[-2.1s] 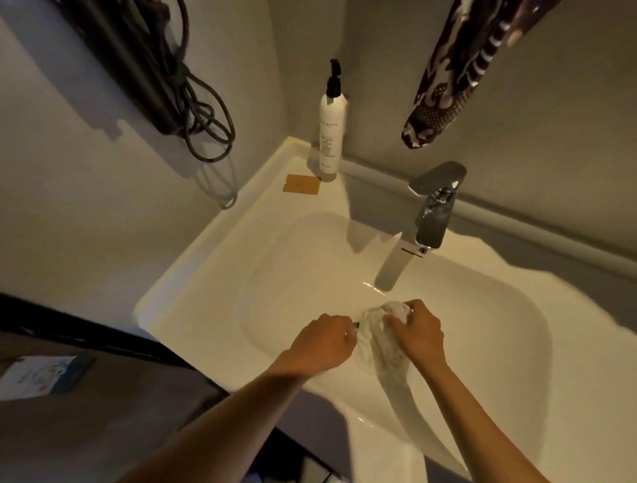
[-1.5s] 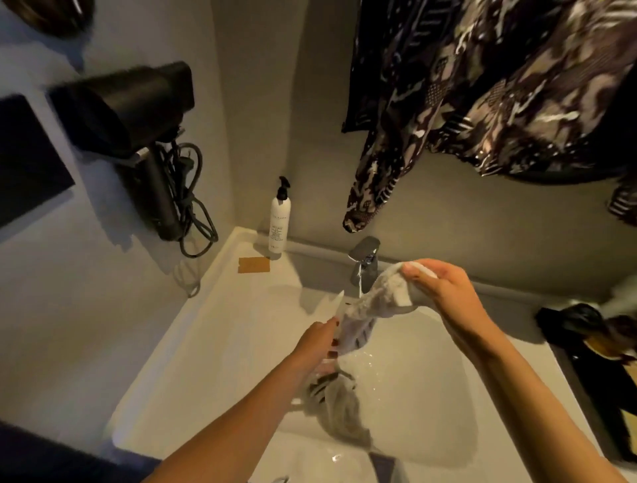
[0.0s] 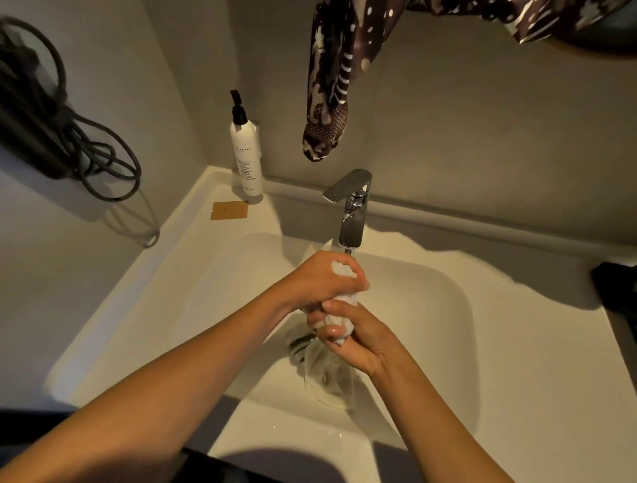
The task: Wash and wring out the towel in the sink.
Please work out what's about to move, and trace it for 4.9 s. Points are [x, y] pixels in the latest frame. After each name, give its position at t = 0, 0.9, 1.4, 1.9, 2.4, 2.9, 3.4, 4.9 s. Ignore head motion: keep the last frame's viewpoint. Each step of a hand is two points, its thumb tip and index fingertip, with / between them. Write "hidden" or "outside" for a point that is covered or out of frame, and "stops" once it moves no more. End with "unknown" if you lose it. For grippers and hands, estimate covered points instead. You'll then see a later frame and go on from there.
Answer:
white towel with grey stripes: [341, 304] [326, 323] [321, 334] [351, 335] [363, 316] [342, 319] [343, 331] [390, 234]
left hand: [365, 285]/[364, 282] [340, 295]/[337, 297] [335, 311]/[336, 314] [358, 288]/[347, 294] [382, 287]/[360, 284] [351, 297]/[356, 297] [352, 298]/[358, 302] [337, 179]/[348, 176]
right hand: [315, 309]/[308, 289] [310, 327]/[317, 317] [322, 345]/[332, 322] [389, 308]/[332, 325] [335, 320]/[330, 312] [323, 335]/[329, 327] [327, 333]/[331, 330] [430, 216]/[433, 216]

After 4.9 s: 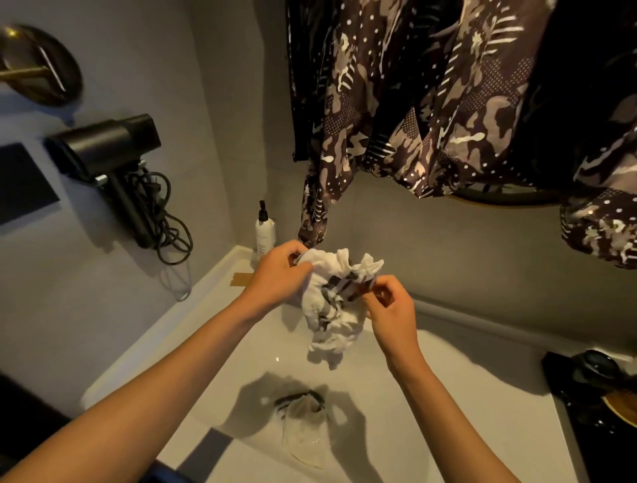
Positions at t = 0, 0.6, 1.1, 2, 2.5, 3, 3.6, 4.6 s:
white towel with grey stripes: [335, 299] [323, 329] [325, 292] [393, 362] [365, 336] [342, 350] [320, 330] [359, 285]
left hand: [306, 264]/[313, 262] [332, 270]/[337, 271] [237, 230]/[242, 236] [330, 346]/[348, 289] [365, 329]/[366, 314] [310, 295]/[319, 301] [288, 266]/[303, 278] [250, 237]/[241, 231]
right hand: [361, 291]/[362, 290] [332, 290]/[328, 293] [428, 273]/[420, 283] [343, 276]/[336, 289] [433, 277]/[395, 276] [395, 319]/[368, 320] [385, 326]/[364, 330] [468, 233]/[466, 236]

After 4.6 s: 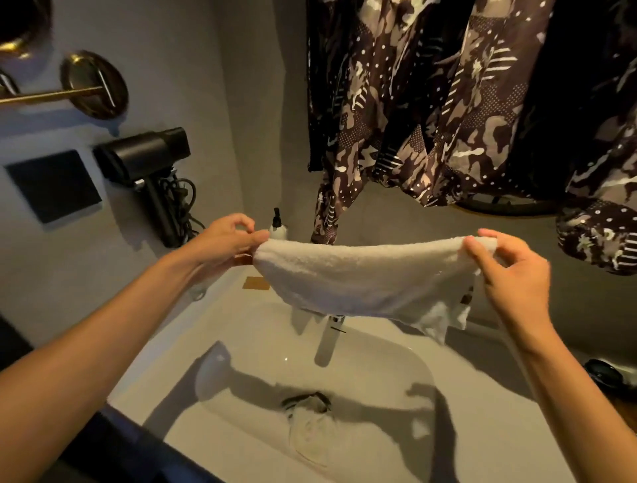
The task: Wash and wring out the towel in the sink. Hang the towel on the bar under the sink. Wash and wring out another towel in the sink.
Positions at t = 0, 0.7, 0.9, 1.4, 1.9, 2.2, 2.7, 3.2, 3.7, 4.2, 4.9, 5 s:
white towel with grey stripes: [368, 282] [414, 300] [462, 338] outside outside outside outside outside outside outside outside outside
left hand: [270, 237]/[262, 231] [324, 195]/[324, 200] [423, 136]/[389, 155] outside outside outside outside outside outside outside outside outside
right hand: [468, 237]/[467, 240] [586, 286]/[553, 297] [621, 370]/[599, 392] outside outside outside outside outside outside outside outside outside

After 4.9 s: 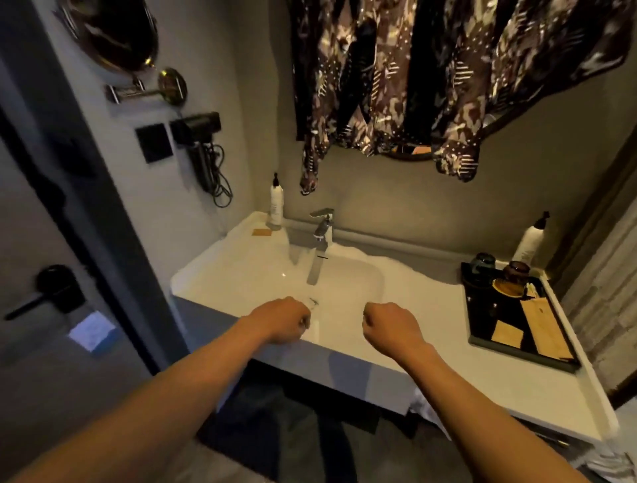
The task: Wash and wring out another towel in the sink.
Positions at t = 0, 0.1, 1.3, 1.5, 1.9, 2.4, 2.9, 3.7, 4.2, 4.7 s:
white towel with grey stripes: [313, 306] [313, 306] [307, 285] [304, 259] [298, 252] [305, 257] [301, 256] [299, 269] [290, 292] [294, 282]
left hand: [300, 326]/[307, 329] [280, 303]/[288, 307] [283, 274]/[281, 287] [287, 257]/[289, 278] [297, 223]/[308, 246] [308, 232]/[314, 245] [309, 248]/[307, 243] [306, 266]/[305, 259] [295, 284]/[294, 281] [304, 272]/[302, 273]
right hand: [369, 317]/[371, 323] [350, 302]/[353, 308] [312, 275]/[310, 274] [309, 249]/[306, 247] [302, 242]/[305, 239] [306, 248]/[287, 254] [290, 246]/[290, 250] [290, 272]/[290, 271] [288, 291]/[290, 292] [289, 287]/[294, 284]

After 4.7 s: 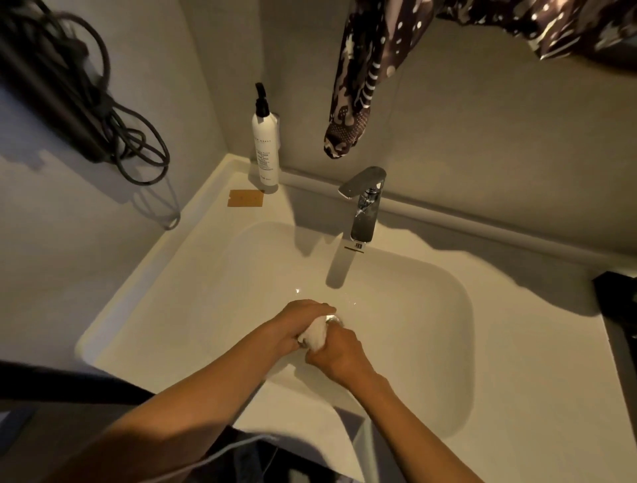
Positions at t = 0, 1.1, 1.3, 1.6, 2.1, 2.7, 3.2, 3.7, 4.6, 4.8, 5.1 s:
white towel with grey stripes: [316, 333] [320, 332] [330, 326] [360, 311] [372, 286] [385, 282] [416, 230] [498, 275] [445, 298] [453, 289] [450, 328]
left hand: [334, 314]/[329, 316] [330, 299]/[331, 297] [349, 298]/[342, 296] [363, 286]/[368, 307] [351, 244]/[369, 252] [392, 232]/[360, 238] [392, 125]/[368, 171] [480, 252]/[436, 169] [411, 187]/[411, 217] [353, 191]/[376, 259] [373, 305]/[379, 294]
right hand: [308, 354]/[315, 335] [319, 336]/[317, 339] [325, 341]/[324, 340] [328, 343]/[339, 303] [381, 280]/[390, 284] [413, 245]/[417, 260] [488, 152]/[488, 180] [523, 46]/[543, 82] [501, 255]/[535, 279] [570, 240]/[497, 206] [584, 224]/[540, 274]

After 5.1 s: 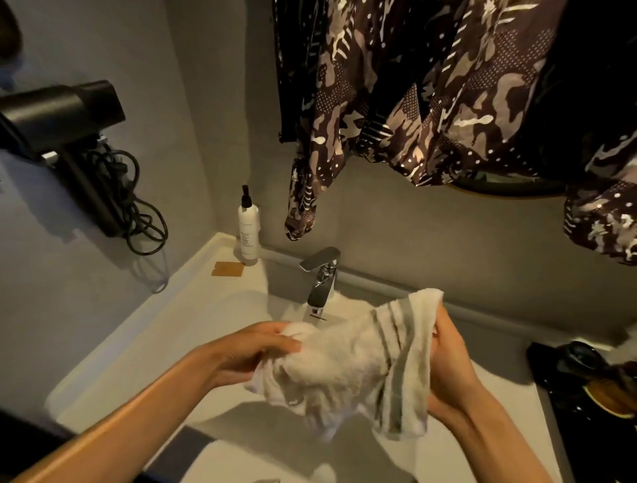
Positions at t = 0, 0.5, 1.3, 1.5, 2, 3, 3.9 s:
white towel with grey stripes: [353, 367] [321, 371] [328, 353] [333, 332] [353, 352] [341, 333] [447, 329]
left hand: [304, 351]/[314, 345] [299, 313]/[303, 305] [245, 299]/[250, 307] [240, 312]/[250, 306] [275, 324]/[266, 352] [229, 298]/[252, 296] [341, 86]/[386, 65]
right hand: [431, 289]/[390, 319] [422, 324]/[359, 327] [395, 357]/[388, 342] [421, 309]/[409, 310] [436, 276]/[417, 289] [448, 280]/[449, 271] outside/[582, 392]

